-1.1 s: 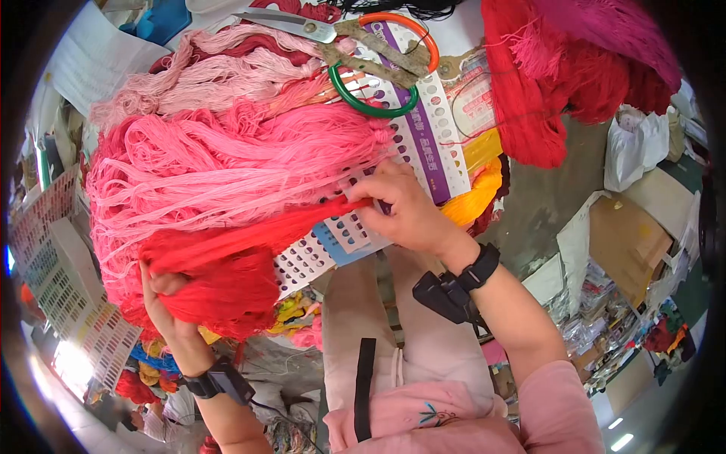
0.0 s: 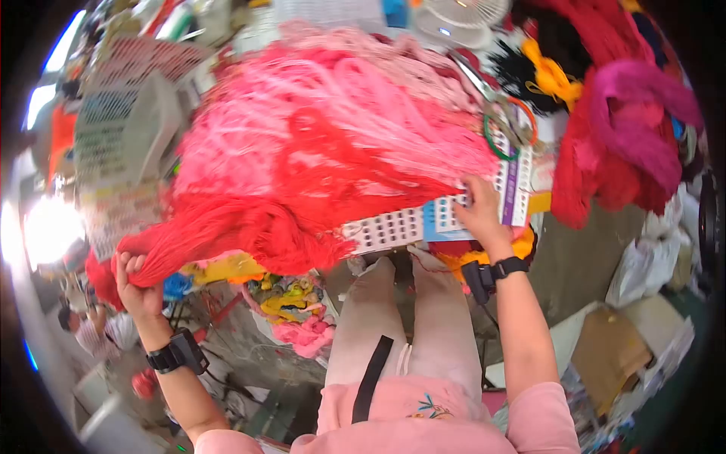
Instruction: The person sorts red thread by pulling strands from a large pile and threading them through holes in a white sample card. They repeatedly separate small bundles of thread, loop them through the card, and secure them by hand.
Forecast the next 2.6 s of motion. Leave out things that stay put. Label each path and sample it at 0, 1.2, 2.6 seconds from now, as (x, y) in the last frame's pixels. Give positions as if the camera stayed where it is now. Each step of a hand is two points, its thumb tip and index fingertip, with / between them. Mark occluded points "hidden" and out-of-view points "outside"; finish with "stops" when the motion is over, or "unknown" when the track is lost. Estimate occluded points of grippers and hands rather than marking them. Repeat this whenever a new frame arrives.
bundle of red thread: (127, 270) (183, 397) (190, 414)
long loose red thread strands: (335, 193) (167, 304) (167, 304)
left hand: (120, 259)/(122, 260) (188, 400)/(204, 393) (193, 413)/(201, 410)
right hand: (458, 204)/(464, 179) (198, 420)/(195, 421) (203, 432)/(201, 428)

